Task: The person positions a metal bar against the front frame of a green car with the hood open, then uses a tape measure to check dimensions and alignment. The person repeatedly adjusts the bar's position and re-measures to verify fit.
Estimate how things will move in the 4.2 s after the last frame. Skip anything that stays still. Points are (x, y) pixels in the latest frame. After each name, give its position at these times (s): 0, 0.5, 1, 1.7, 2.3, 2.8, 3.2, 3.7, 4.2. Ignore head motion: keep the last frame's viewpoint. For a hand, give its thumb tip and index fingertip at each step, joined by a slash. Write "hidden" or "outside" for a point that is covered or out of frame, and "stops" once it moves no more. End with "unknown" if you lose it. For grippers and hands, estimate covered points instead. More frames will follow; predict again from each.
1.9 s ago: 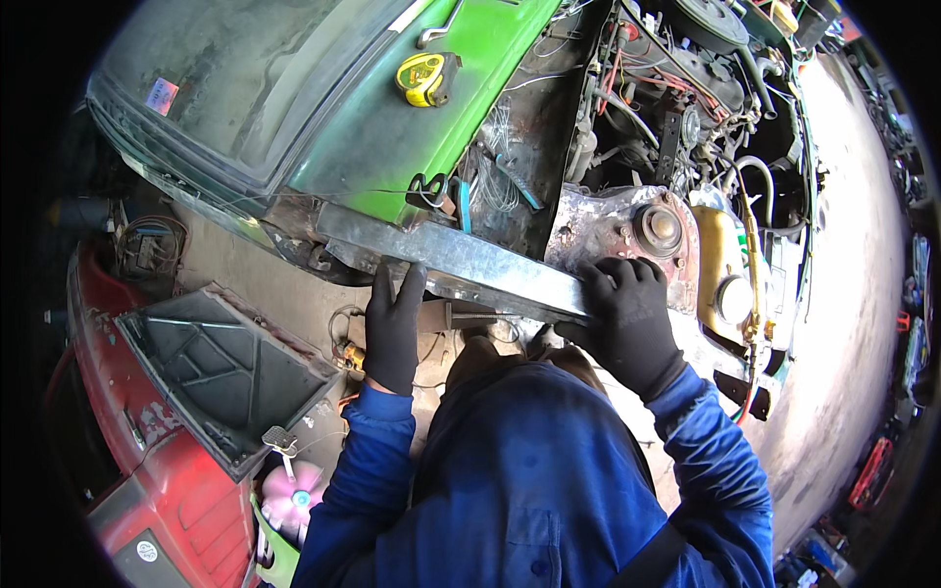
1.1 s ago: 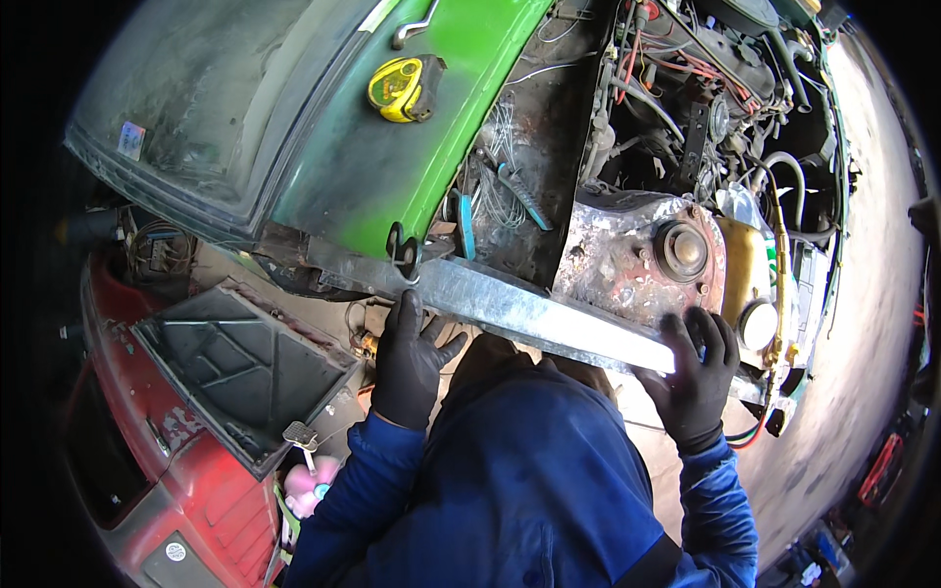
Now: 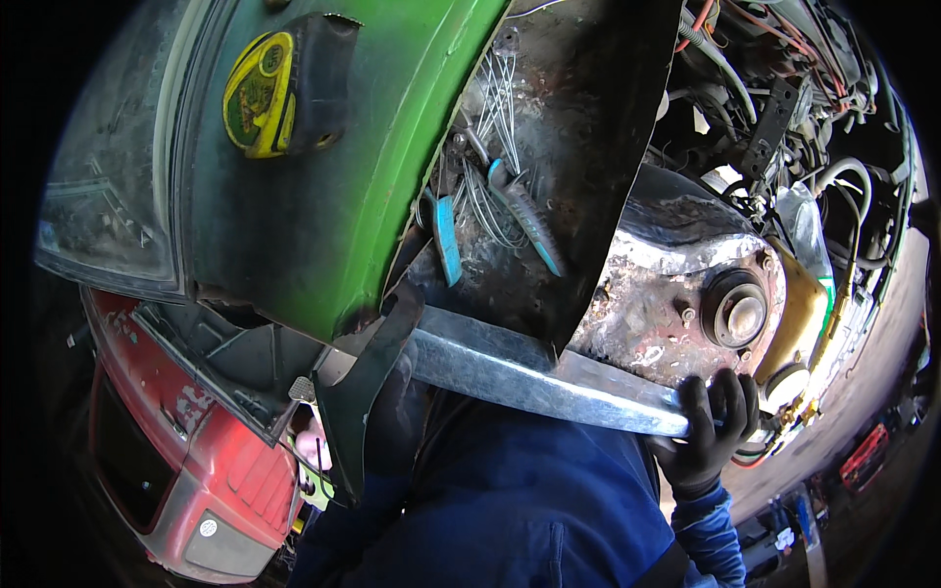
left hand: (393, 362)/(398, 317) (416, 374)/(403, 350) (355, 358)/(372, 310) (399, 352)/(394, 313) (367, 365)/(378, 330) (338, 337)/(362, 301) (361, 364)/(394, 327) (370, 370)/(393, 325) (346, 344)/(366, 306)

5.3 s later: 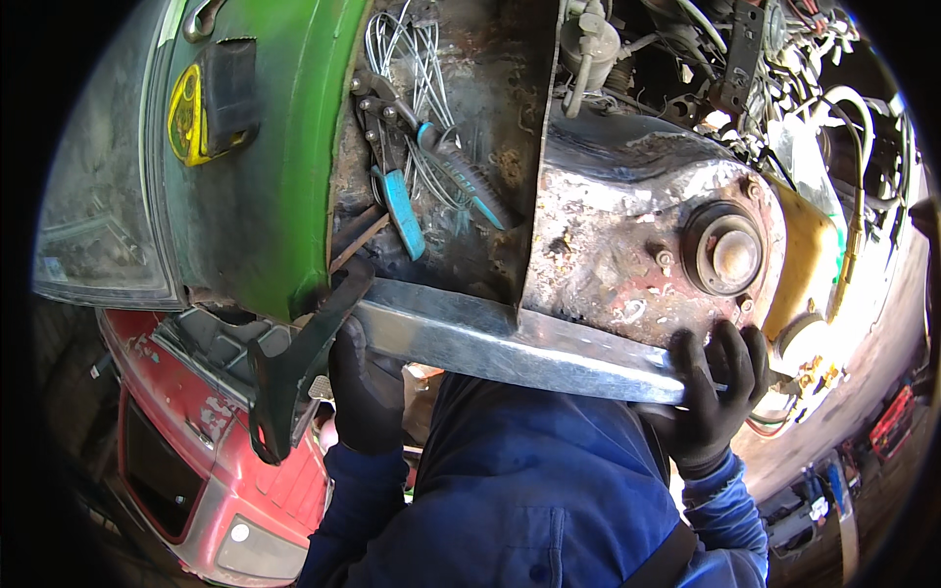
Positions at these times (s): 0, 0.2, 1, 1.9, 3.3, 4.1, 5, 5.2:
left hand: (330, 325)/(346, 281) (325, 321)/(350, 279) (314, 309)/(339, 260) (314, 308)/(334, 263) (324, 330)/(337, 285) (336, 323)/(348, 280) (339, 312)/(364, 267) (345, 310)/(367, 266)
right hand: (628, 396)/(683, 340) (625, 394)/(687, 332) (621, 392)/(685, 329) (624, 393)/(682, 332) (629, 399)/(686, 339) (635, 392)/(691, 336) (635, 388)/(692, 327) (638, 387)/(694, 324)

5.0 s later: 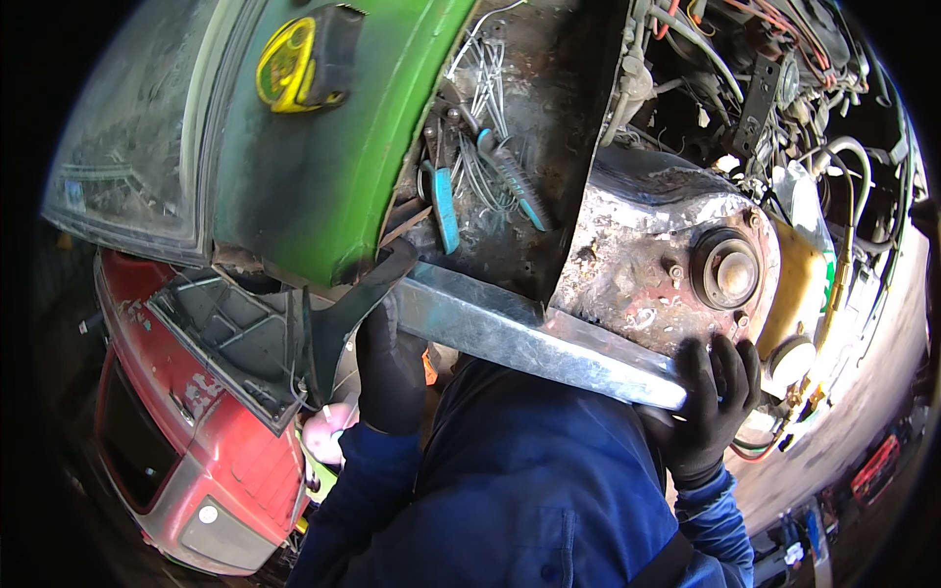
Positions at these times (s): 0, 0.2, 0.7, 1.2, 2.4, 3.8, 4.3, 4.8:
long silver sheet-metal bar: (519, 335) (526, 331) (531, 327) (535, 324) (532, 325) (514, 345) (505, 325) (510, 299)
left hand: (364, 295)/(392, 257) (372, 292)/(396, 255) (390, 295)/(403, 254) (385, 297)/(401, 254) (410, 294)/(411, 253) (371, 300)/(389, 262) (359, 285)/(384, 251) (365, 267)/(391, 239)

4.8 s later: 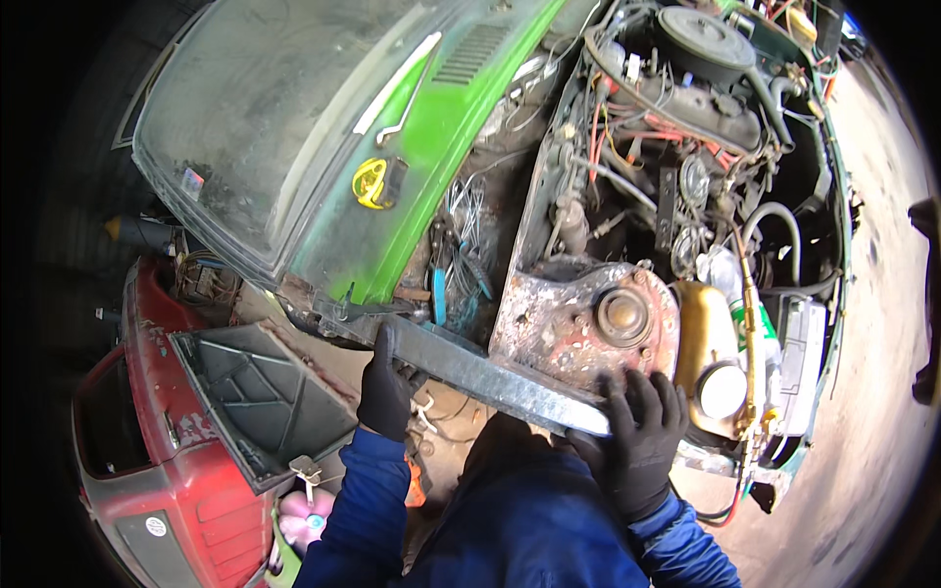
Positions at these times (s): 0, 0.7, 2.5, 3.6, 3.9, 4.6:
long silver sheet-metal bar: (485, 382) (469, 362) (480, 354) stops
amber-framed glasses: hidden hidden (394, 537) hidden hidden (339, 146)
left hand: (380, 328)/(401, 323) (413, 399)/(418, 391) (332, 539)/(317, 527) outside outside (276, 165)/(287, 174)
right hand: (573, 430)/(614, 375) (579, 422)/(605, 380) (447, 557)/(445, 539) (579, 511)/(585, 498) (588, 508)/(597, 491) (588, 508)/(598, 495)

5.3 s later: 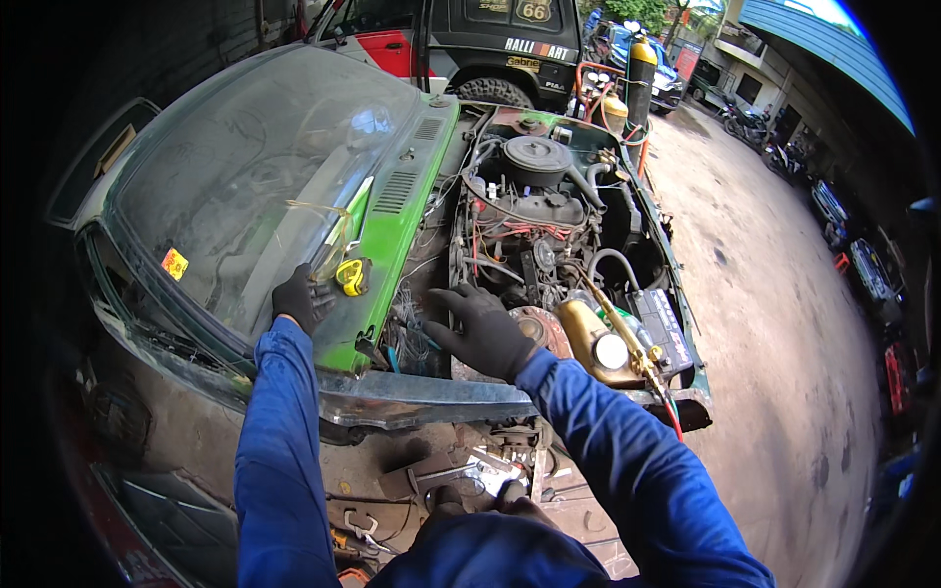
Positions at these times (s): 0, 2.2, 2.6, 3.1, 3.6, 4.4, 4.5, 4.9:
yellow and black tape measure: (353, 276) (498, 489) (521, 496) (551, 508) (561, 491) (550, 480) (538, 483) (539, 473)
left hand: (305, 262)/(316, 278) (461, 476)/(483, 469) (505, 501)/(502, 492) (533, 503)/(531, 501) (531, 490)/(531, 489) (354, 460)/(365, 457) (351, 467)/(362, 464) (402, 485)/(413, 481)
right hand: (430, 334)/(435, 297) (509, 507)/(492, 459) (525, 513)/(527, 484) (542, 517)/(547, 493) (549, 499)/(545, 475) (542, 484)/(536, 471) (534, 489)/(531, 475) (539, 474)/(542, 467)

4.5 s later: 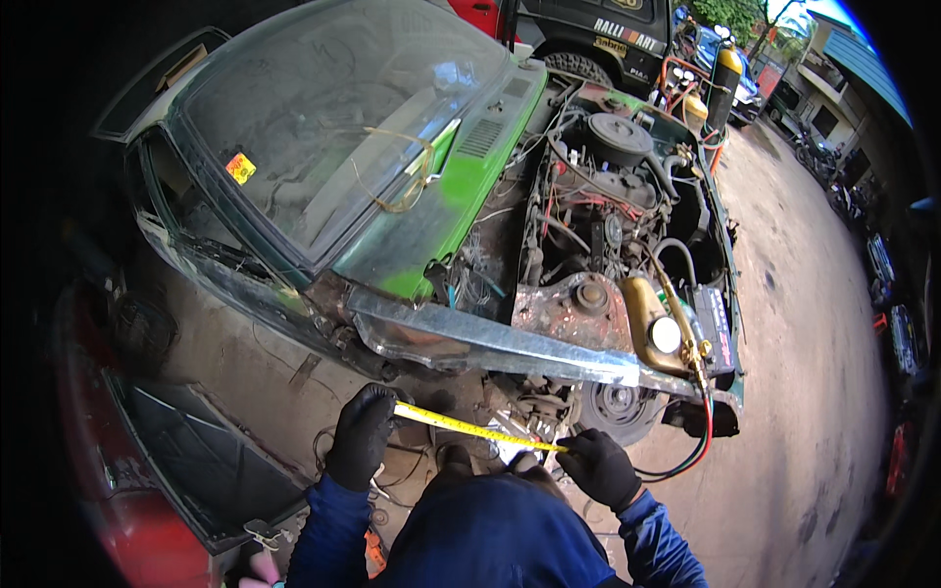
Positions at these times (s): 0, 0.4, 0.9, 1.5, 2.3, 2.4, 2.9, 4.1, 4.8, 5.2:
yellow and black tape measure: (575, 453) (584, 444) (666, 356) (626, 337) (622, 348) (622, 347) (628, 341) (624, 345) stops
left hand: (387, 402)/(399, 401) (435, 430)/(447, 428) (412, 366)/(413, 354) (335, 292)/(305, 281) (348, 313)/(315, 301) (346, 312)/(315, 301) (365, 316)/(334, 292) (351, 297)/(320, 290) (348, 309)/(318, 302) (357, 294)/(323, 287)
right hand: (562, 462)/(562, 447) (573, 446)/(577, 439) (661, 352)/(661, 348) (613, 342)/(614, 327) (605, 361)/(608, 337) (604, 360)/(608, 335) (609, 350)/(616, 337) (608, 354)/(614, 338) (599, 363)/(602, 335) (599, 358)/(603, 333)

